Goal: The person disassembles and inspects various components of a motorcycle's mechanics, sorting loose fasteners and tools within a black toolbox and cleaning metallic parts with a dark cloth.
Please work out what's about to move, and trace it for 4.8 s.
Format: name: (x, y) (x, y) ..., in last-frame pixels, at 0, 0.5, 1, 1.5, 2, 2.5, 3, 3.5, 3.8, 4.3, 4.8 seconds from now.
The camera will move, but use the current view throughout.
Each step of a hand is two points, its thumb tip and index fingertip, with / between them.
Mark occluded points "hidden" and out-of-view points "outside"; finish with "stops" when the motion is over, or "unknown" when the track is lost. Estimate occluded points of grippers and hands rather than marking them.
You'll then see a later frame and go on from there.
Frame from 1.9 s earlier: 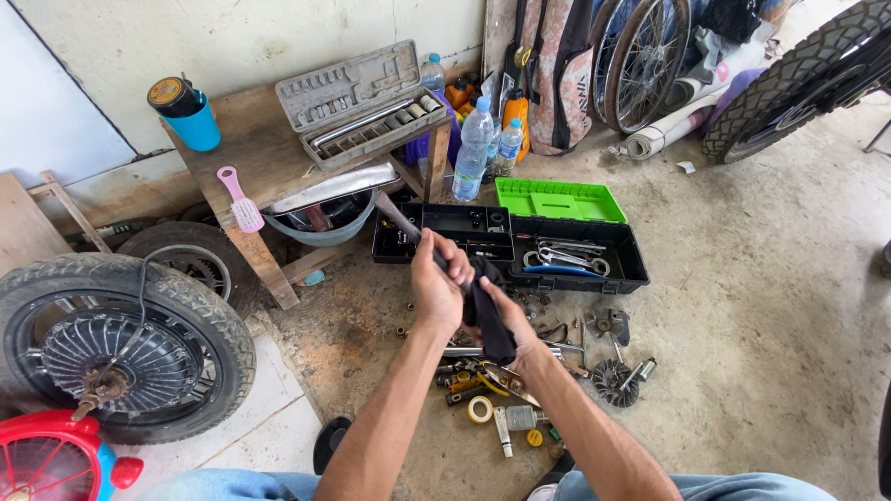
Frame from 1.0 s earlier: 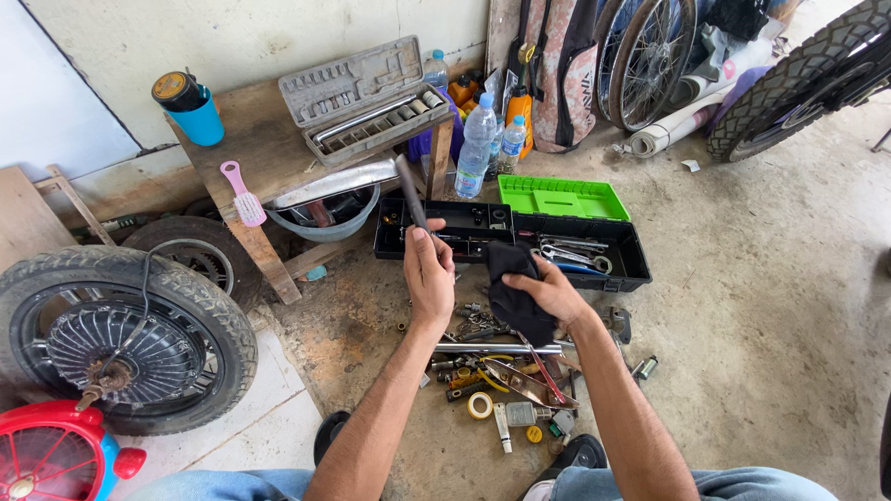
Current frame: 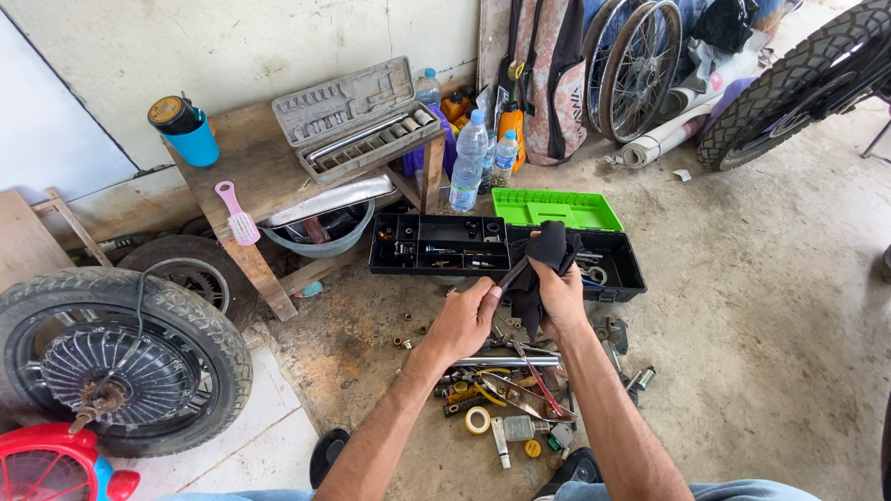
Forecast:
long dark metal file: (507, 281) (508, 295) (494, 286) (470, 276) (438, 244) (447, 242) (483, 267) (494, 306) (501, 333) (469, 309) (445, 291)
black cloth: (540, 267) (540, 259) (538, 266) (544, 261) (464, 288) (488, 284) (536, 263) (529, 269) (547, 266) (543, 270) (535, 275)
left hand: (498, 291)/(493, 303) (500, 295)/(505, 330) (492, 293)/(481, 302) (485, 274)/(482, 277) (431, 249)/(451, 253) (442, 251)/(463, 256) (482, 267)/(494, 284) (500, 313)/(494, 298) (517, 295)/(516, 326) (515, 299)/(506, 305) (471, 280)/(456, 279)
right hand: (532, 252)/(533, 237) (531, 251)/(525, 242) (527, 255)/(521, 249) (538, 240)/(532, 233) (467, 296)/(473, 266) (487, 278)/(478, 271) (562, 239)/(521, 245) (515, 257)/(518, 251) (533, 258)/(535, 256) (536, 254)/(533, 261) (526, 260)/(534, 270)

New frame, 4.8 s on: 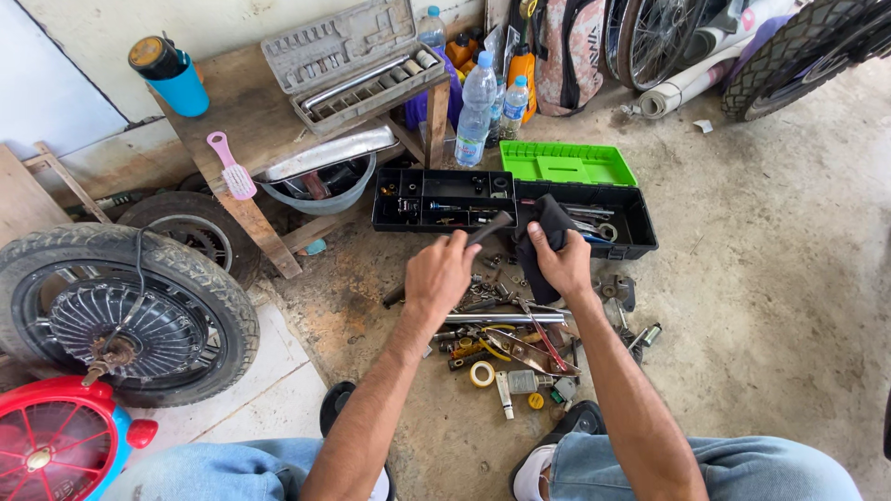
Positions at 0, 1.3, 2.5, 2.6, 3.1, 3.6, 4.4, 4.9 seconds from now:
long dark metal file: (447, 257) (470, 255) (556, 210) (555, 210) (545, 216) (546, 214) (565, 211) (565, 211)
black cloth: (542, 242) (497, 355) stops
left hand: (474, 247)/(458, 245) (468, 261)/(465, 241) (526, 219)/(522, 199) (525, 219)/(522, 201) (519, 221)/(512, 209) (512, 223)/(511, 214) (533, 218)/(528, 207) (509, 216)/(502, 203)
right hand: (532, 226)/(540, 236) (493, 257)/(481, 240) (585, 215)/(583, 203) (580, 215)/(580, 203) (569, 218)/(569, 209) (577, 218)/(573, 210) (565, 231)/(561, 223) (558, 253)/(555, 240)

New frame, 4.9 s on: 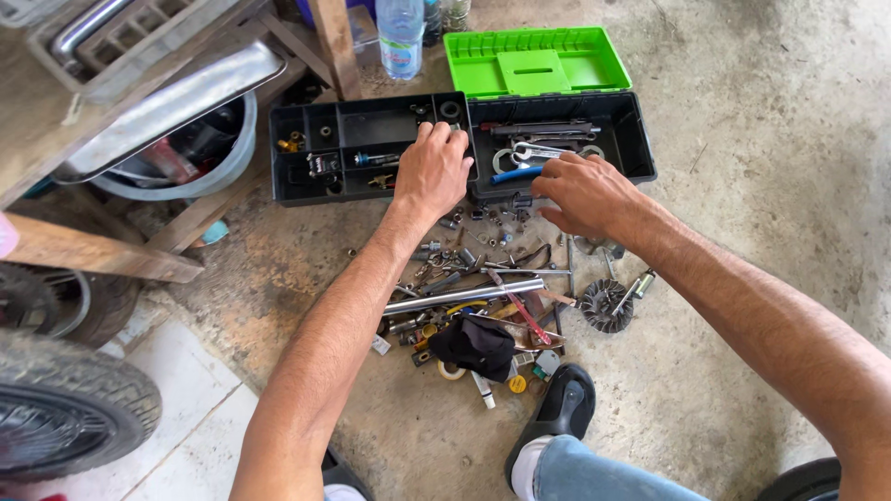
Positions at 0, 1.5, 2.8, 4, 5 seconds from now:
red-handled toothbrush: (519, 306) (523, 313) (547, 189) (554, 310) (476, 310)
small metal hinge: hidden hidden (477, 170) (467, 283) (413, 220)
left hand: (471, 162)/(459, 144) (425, 281)/(417, 275) (472, 173)/(464, 155) (452, 305)/(450, 313) (422, 237)/(426, 206)
right hand: (543, 217)/(539, 195) (514, 297)/(525, 289) (519, 172)/(518, 189) (484, 277)/(475, 264) (478, 280)/(464, 283)

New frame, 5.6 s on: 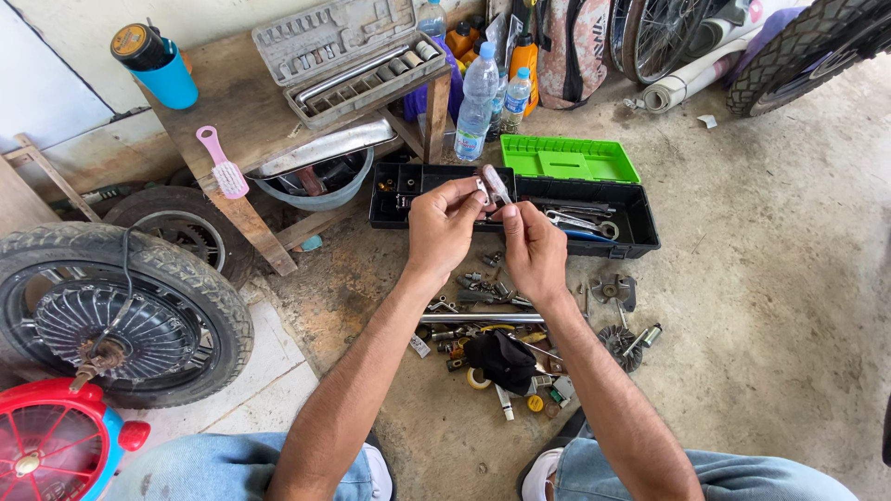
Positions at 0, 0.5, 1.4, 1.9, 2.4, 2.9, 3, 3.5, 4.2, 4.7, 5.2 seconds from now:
red-handled toothbrush: (508, 206) (534, 204) (501, 213) (506, 205) (556, 177) (556, 179) (554, 181) (563, 177) (512, 200) (509, 202) (519, 208)
small metal hinge: (480, 188) (459, 181) (472, 180) (477, 178) (506, 188) (511, 192) (511, 192) (519, 195) (487, 178) (488, 181) (491, 188)
left hand: (481, 194)/(486, 181) (456, 180)/(464, 171) (477, 179)/(457, 173) (471, 177)/(452, 173) (492, 189)/(484, 174) (500, 195)/(501, 170) (502, 194)/(504, 173) (507, 198)/(507, 192) (484, 188)/(485, 177) stops
right hand: (509, 208)/(501, 217) (537, 208)/(516, 209) (502, 223)/(489, 223) (508, 216)/(493, 220) (523, 209)/(529, 177) (522, 212)/(525, 179) (521, 210)/(524, 180) (529, 202)/(522, 188) (520, 206)/(502, 235) (518, 208)/(499, 237) (526, 211)/(511, 241)

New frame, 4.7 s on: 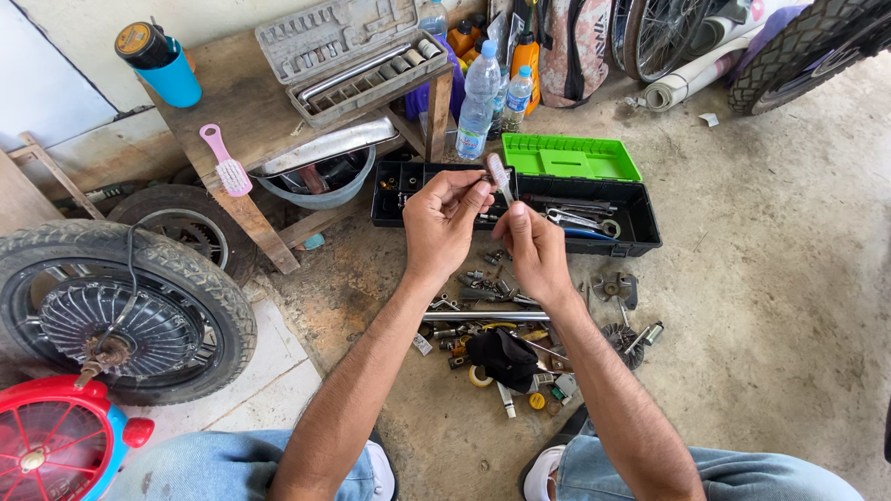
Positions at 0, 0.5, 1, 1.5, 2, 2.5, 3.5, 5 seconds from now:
black cloth: (503, 358) (503, 358) (503, 358) (503, 358) (499, 356) (508, 251) (498, 251) (526, 231)
red-handled toothbrush: (510, 200) (520, 207) (541, 270) (540, 291) (546, 289) (546, 289) hidden hidden
small metal hinge: (489, 180) (492, 187) (468, 235) (460, 260) (464, 242) (469, 198) (450, 181) (488, 180)
left hand: (483, 187)/(484, 176) (489, 188)/(490, 179) (459, 234)/(460, 233) (453, 256)/(458, 253) (457, 240)/(459, 237) (461, 198)/(464, 192) (442, 179)/(442, 180) (485, 192)/(486, 195)
right hand: (519, 207)/(500, 236) (527, 210)/(512, 240) (543, 281)/(546, 276) (527, 304)/(536, 292) (498, 350)/(500, 330) (526, 234)/(521, 226) (500, 250)/(504, 231) (508, 228)/(529, 189)

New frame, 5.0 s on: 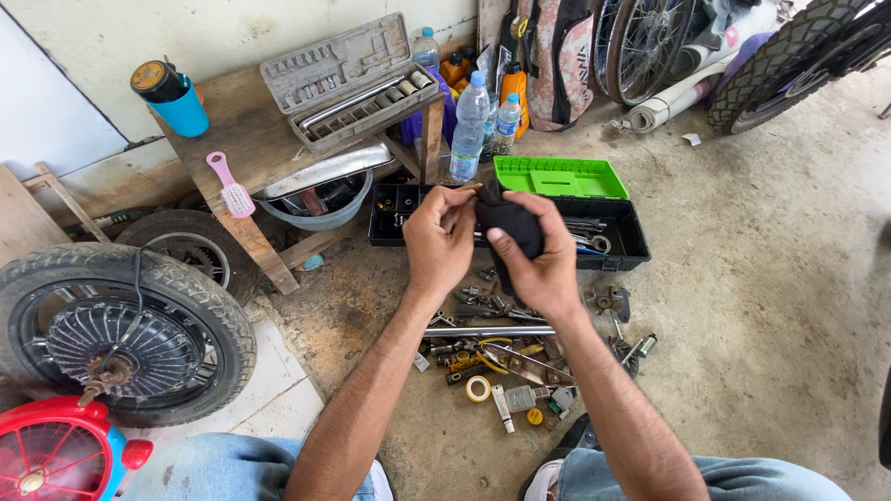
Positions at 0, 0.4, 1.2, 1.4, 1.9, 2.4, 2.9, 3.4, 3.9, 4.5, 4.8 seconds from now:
black cloth: (508, 234) (532, 223) (511, 242) (513, 242) (518, 244) (523, 238) (512, 273) (522, 254) (527, 242) (530, 239) (490, 265)
small metal hinge: (475, 191) (503, 217) (482, 201) (484, 201) (494, 208) (492, 220) (499, 204) (503, 203) (498, 217) (483, 215) (476, 214)
left hand: (472, 202)/(473, 204) (501, 230)/(502, 230) (479, 204)/(477, 196) (480, 211)/(483, 193) (489, 223)/(492, 216) (493, 229)/(493, 225) (493, 207)/(494, 201) (495, 214)/(495, 210) (497, 227)/(497, 223) (500, 233)/(503, 227) (467, 218)/(469, 214)
right hand: (493, 233)/(511, 197) (520, 212)/(539, 192) (503, 229)/(516, 213) (506, 225)/(524, 181) (514, 217)/(523, 194) (518, 217)/(539, 193) (515, 251)/(523, 225) (509, 235)/(531, 199) (512, 226)/(536, 212) (518, 225)/(542, 215) (478, 253)/(494, 237)

